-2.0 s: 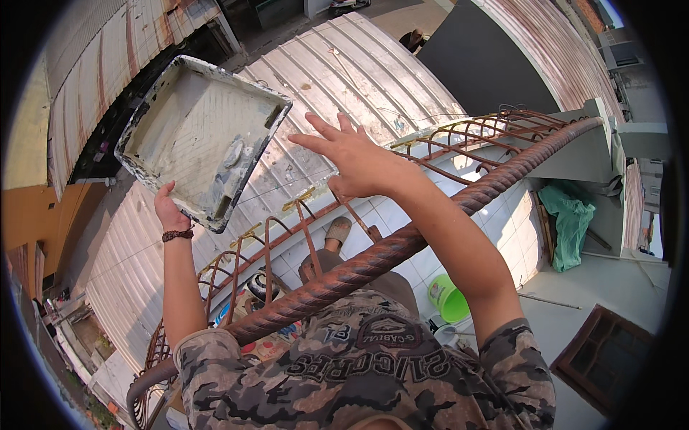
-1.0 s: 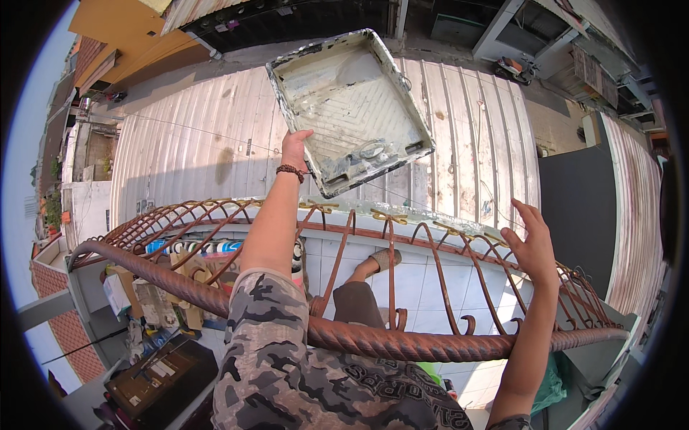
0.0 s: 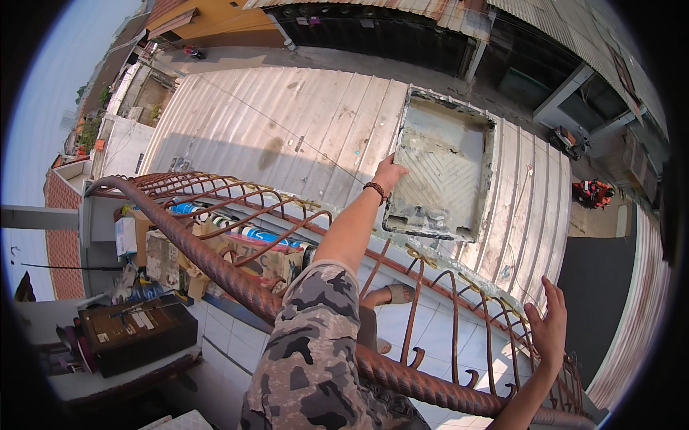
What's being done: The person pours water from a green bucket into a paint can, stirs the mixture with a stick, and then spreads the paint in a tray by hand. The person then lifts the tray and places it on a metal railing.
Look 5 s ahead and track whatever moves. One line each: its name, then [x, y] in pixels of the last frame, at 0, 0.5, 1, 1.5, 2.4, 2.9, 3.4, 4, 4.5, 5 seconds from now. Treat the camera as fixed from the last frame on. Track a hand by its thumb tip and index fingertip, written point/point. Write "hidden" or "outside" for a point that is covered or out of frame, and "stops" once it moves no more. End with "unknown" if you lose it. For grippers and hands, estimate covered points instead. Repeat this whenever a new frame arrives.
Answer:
paint-stained plastic tray: [441, 167] [450, 170] [450, 178] [446, 174] [441, 174] [433, 167] stops
right hand: [531, 309]/[546, 280] [516, 312]/[532, 282] [507, 317]/[526, 288] [508, 316]/[527, 288] [512, 318]/[532, 292] [520, 319]/[539, 295] unknown

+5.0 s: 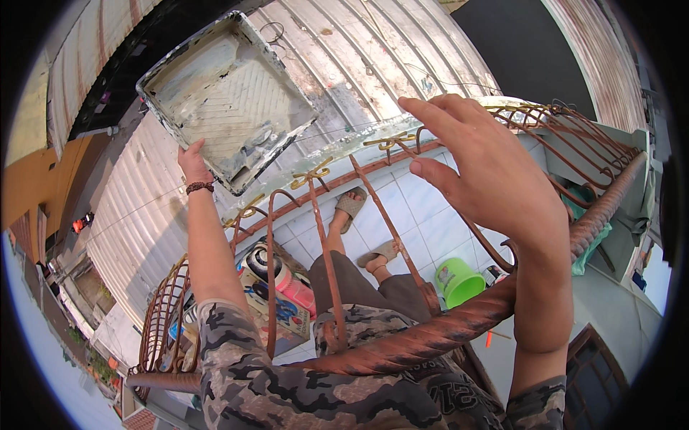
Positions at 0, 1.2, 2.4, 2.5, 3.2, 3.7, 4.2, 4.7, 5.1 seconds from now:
paint-stained plastic tray: [227, 102] [226, 105] [230, 106] [227, 105] [215, 111] [215, 115] stops
left hand: [201, 139]/[191, 131] [200, 141]/[191, 133] [207, 138]/[196, 133] [206, 139]/[195, 135] [199, 146]/[188, 143] [193, 152]/[194, 147] [188, 154]/[190, 147] stops
right hand: [427, 163]/[414, 102] [430, 157]/[419, 96] [431, 153]/[415, 85] [430, 154]/[415, 86] [437, 158]/[423, 96] [433, 160]/[420, 99] [437, 164]/[424, 102] [441, 159]/[429, 97] [441, 160]/[426, 95]

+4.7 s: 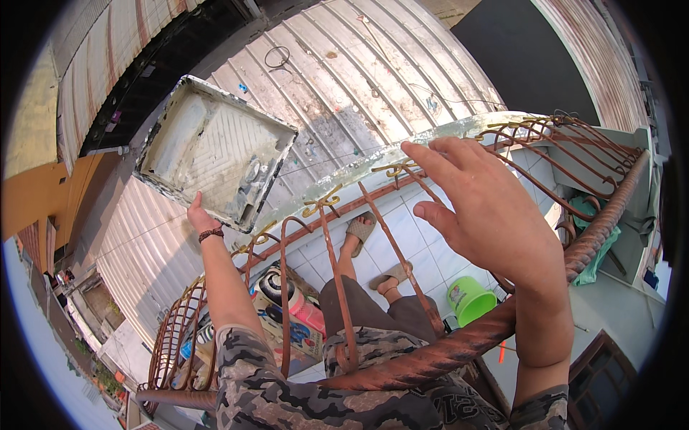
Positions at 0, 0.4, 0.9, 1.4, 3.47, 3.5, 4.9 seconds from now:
paint-stained plastic tray: [216, 153] [219, 152] [234, 146] [235, 144] [232, 157] [231, 157] [213, 160]
left hand: [199, 190]/[201, 185] [201, 190]/[200, 184] [220, 178]/[211, 173] [223, 181]/[212, 176] [221, 189]/[210, 186] [221, 190]/[210, 187] [203, 199]/[197, 194]
right hand: [431, 207]/[418, 148] [430, 208]/[414, 147] [412, 224]/[398, 163] [414, 222]/[403, 159] [418, 227]/[404, 165] [418, 229]/[402, 165] [402, 231]/[389, 170]

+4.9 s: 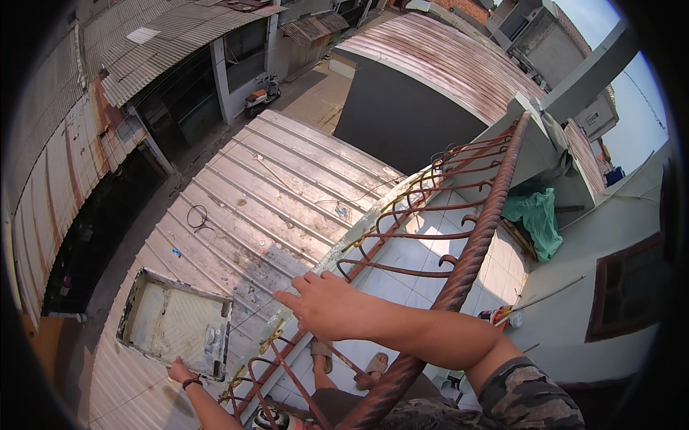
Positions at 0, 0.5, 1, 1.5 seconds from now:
paint-stained plastic tray: [175, 322] [180, 305] [179, 310] [188, 306]
left hand: [179, 355]/[172, 353] [177, 328]/[176, 328] [176, 330]/[178, 334] [179, 337]/[181, 338]
right hand: [308, 324]/[283, 292] [285, 321]/[276, 310] [275, 328]/[265, 304] [292, 328]/[287, 313]

